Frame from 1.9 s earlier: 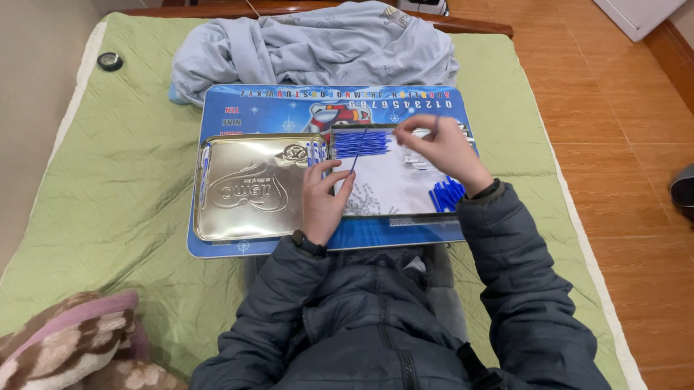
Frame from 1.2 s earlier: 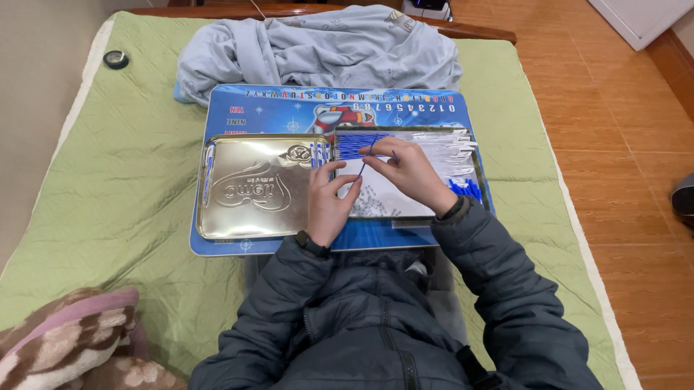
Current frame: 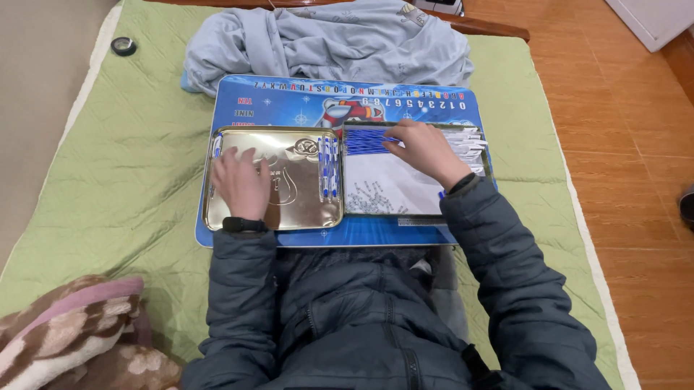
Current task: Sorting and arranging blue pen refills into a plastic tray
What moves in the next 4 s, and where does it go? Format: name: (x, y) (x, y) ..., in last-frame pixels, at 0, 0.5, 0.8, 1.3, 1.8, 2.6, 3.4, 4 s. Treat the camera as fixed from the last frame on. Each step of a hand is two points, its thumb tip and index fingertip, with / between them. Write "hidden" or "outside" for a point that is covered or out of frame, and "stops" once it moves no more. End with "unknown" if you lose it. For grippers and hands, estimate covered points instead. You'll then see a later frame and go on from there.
blue pen refill: (388, 139) (397, 154) (408, 144) (404, 166) (393, 168) (396, 197) (413, 185) (416, 183)
clear click pen with white clip: (215, 158) (214, 152) (225, 151) (365, 175) (374, 178) (360, 176) (362, 183) (359, 198)
blue pen plunger: hidden hidden hidden hidden (379, 160) (342, 158) (351, 166) (384, 181)
left hand: (261, 161)/(254, 153) (253, 167)/(238, 156) (241, 172)/(232, 159) (350, 191)/(358, 166) (362, 186)/(369, 174) (357, 178)/(356, 167) (364, 189)/(359, 175) (372, 193)/(363, 188)
right hand: (388, 145)/(386, 138) (390, 159)/(389, 152) (408, 151)/(399, 143) (389, 168)/(383, 154) (395, 168)/(379, 159) (374, 185)/(365, 176) (397, 173)/(375, 174) (381, 185)/(380, 176)

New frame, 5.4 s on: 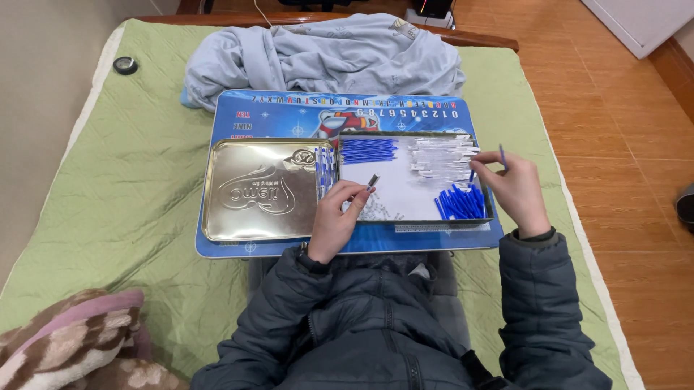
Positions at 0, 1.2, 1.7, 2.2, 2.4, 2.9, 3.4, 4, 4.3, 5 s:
blue pen refill: (503, 158) hidden (462, 200) (529, 152) (531, 125) (469, 138) (460, 151) (430, 159) (395, 168) (394, 171)
clear click pen with white clip: (363, 191) (375, 200) (402, 188) (474, 136) (485, 111) (455, 146) hidden hidden hidden hidden
blue pen refill: hidden hidden hidden (392, 187) (375, 175) (367, 170) (368, 171) (385, 181) (374, 170) (367, 173)
small metal spring: hidden hidden hidden (403, 176) (380, 160) (370, 152) (372, 153) (392, 166) hidden hidden
left hand: (368, 192)/(374, 190) (367, 197)/(345, 159) (375, 201)/(376, 186) (381, 203)/(383, 197) (370, 198)/(374, 192) (366, 194)/(371, 190) (367, 195)/(370, 191) (378, 203)/(380, 200) (369, 197)/(373, 192) (368, 196)/(372, 188)
right hand: (472, 166)/(474, 158) (404, 217)/(398, 204) (421, 187)/(422, 174) (473, 128)/(471, 116) (485, 102)/(489, 74) (462, 150)/(460, 144) (454, 166)/(456, 157) (394, 165)/(390, 161) (390, 177)/(391, 177) (367, 179)/(362, 174)

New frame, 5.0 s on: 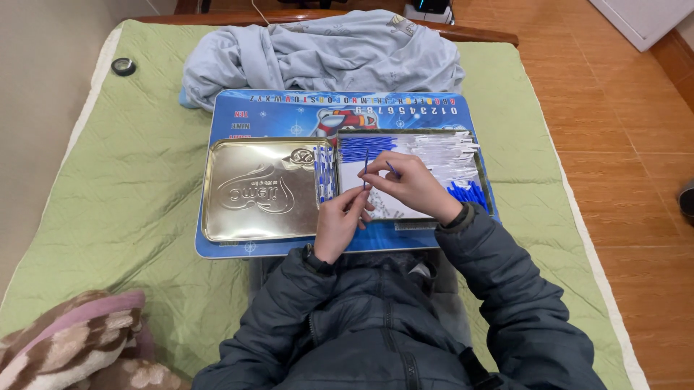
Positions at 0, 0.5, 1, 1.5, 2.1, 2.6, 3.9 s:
blue pen refill: (391, 169) (381, 142) (376, 132) (379, 142) (384, 155) (390, 161) (409, 161)
blue pen refill: (365, 171) (365, 139) hidden hidden hidden hidden hidden
clear click pen with white clip: hidden (315, 164) (315, 164) (313, 166) (309, 173) (356, 177) (356, 178)
blue pen plunger: hidden hidden hidden hidden hidden (379, 151) (346, 159)
left hand: (366, 194)/(371, 186) (340, 183)/(347, 172) (317, 185)/(315, 180) (313, 188)/(310, 181) (305, 193)/(302, 187) (347, 194)/(350, 181) (355, 174)/(351, 164)
right hand: (365, 177)/(360, 173) (384, 147)/(383, 143) (380, 139)/(382, 134) (390, 157)/(393, 154) (377, 159)/(380, 156) (377, 160)/(374, 158) (393, 156)/(381, 152)

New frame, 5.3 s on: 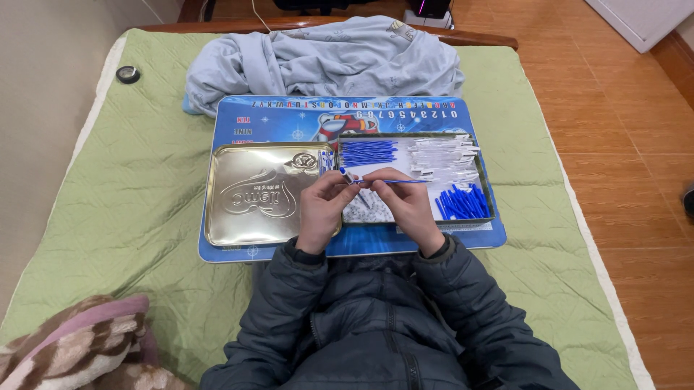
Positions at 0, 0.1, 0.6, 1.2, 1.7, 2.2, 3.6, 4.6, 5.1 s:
blue pen refill: (396, 181) (396, 181) (406, 170) (428, 181) (418, 182) (413, 185) (478, 174) (408, 198) (446, 171)
clear click pen with white clip: (355, 188) (355, 188) (358, 187) (364, 193) (361, 196) (366, 203) (314, 171) (359, 186) (402, 174)
blue pen plunger: (343, 170) (342, 170) (368, 173) (388, 177) (379, 194) (384, 190) (466, 193) hidden hidden
left hand: (359, 186)/(354, 176) (358, 188)/(354, 177) (367, 192)/(355, 186) (375, 195)/(373, 186) (375, 198)/(370, 194) (374, 204)/(373, 197) (316, 176)/(325, 165) (341, 180)/(325, 152) (375, 198)/(376, 187)
right hand: (374, 181)/(363, 178) (374, 182)/(362, 180) (387, 178)/(373, 170) (399, 175)/(396, 169) (385, 184)/(383, 178) (386, 185)/(384, 179) (468, 190)/(471, 190) (387, 211)/(379, 202) (406, 174)/(404, 165)

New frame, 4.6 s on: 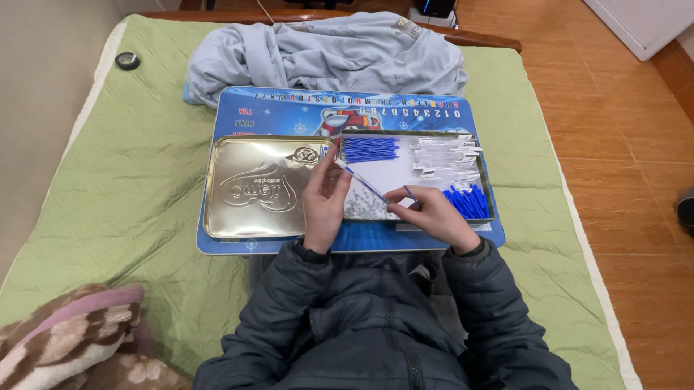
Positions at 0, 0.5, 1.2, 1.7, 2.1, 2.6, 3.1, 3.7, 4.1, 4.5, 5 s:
blue pen refill: (412, 196) (453, 170) (458, 161) (490, 158) (404, 174) (461, 148) (463, 134) (465, 121) (454, 130) (452, 132) (508, 101)
clear click pen with white clip: (363, 182) (407, 172) (455, 135) (488, 138) (466, 137) (447, 136) (462, 134) (452, 115) (441, 128) (439, 139) hidden
blue pen refill: hidden hidden (399, 176) (395, 177) (364, 157) (369, 138) (368, 137) hidden hidden hidden hidden
clear click pen with white clip: hidden hidden hidden hidden hidden hidden hidden (321, 169) (321, 169) (318, 169) (313, 154)
small metal spring: hidden hidden (413, 161) hidden hidden hidden hidden (414, 182) stops
left hand: (346, 175)/(331, 147) (379, 195)/(380, 184) (386, 199)/(387, 191) (377, 194)/(376, 189) (354, 171)/(351, 169) (355, 146)/(352, 141) (350, 136)/(344, 129) (314, 140)/(311, 134) (317, 150)/(310, 151) (321, 153)/(312, 157) (311, 155)/(308, 149)
right hand: (390, 208)/(383, 198) (412, 171)/(410, 162) (432, 157)/(423, 143) (443, 154)/(444, 144) (396, 194)/(401, 193) (449, 159)/(449, 143) (460, 146)/(458, 141) (454, 126)/(450, 121) (452, 137)/(450, 117) (447, 144)/(449, 141) (503, 111)/(492, 103)

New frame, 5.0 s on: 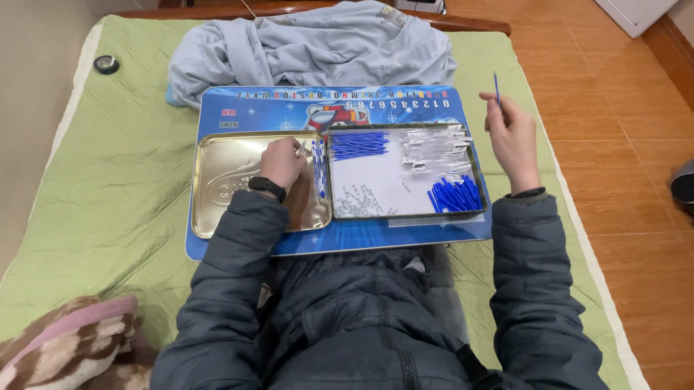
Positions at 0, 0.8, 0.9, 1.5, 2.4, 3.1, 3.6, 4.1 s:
blue pen refill: (498, 93) (443, 150) (424, 174) (376, 176) (355, 171) (421, 180) (406, 194) (396, 207)
clear click pen with white clip: (303, 155) (301, 183) (285, 185) (284, 181) (295, 148) (356, 187) (350, 188) (351, 183)
left hand: (300, 157)/(297, 150) (287, 160)/(292, 151) (275, 160)/(281, 148) (277, 162)/(284, 149) (293, 168)/(289, 161) (363, 196)/(360, 178) (352, 184)/(350, 169) (361, 191)/(353, 177)
right hand: (493, 104)/(481, 96) (429, 159)/(430, 158) (419, 184)/(421, 180) (386, 194)/(392, 191) (355, 186)/(354, 186) (412, 172)/(398, 172) (389, 185)/(380, 173) (368, 195)/(365, 189)

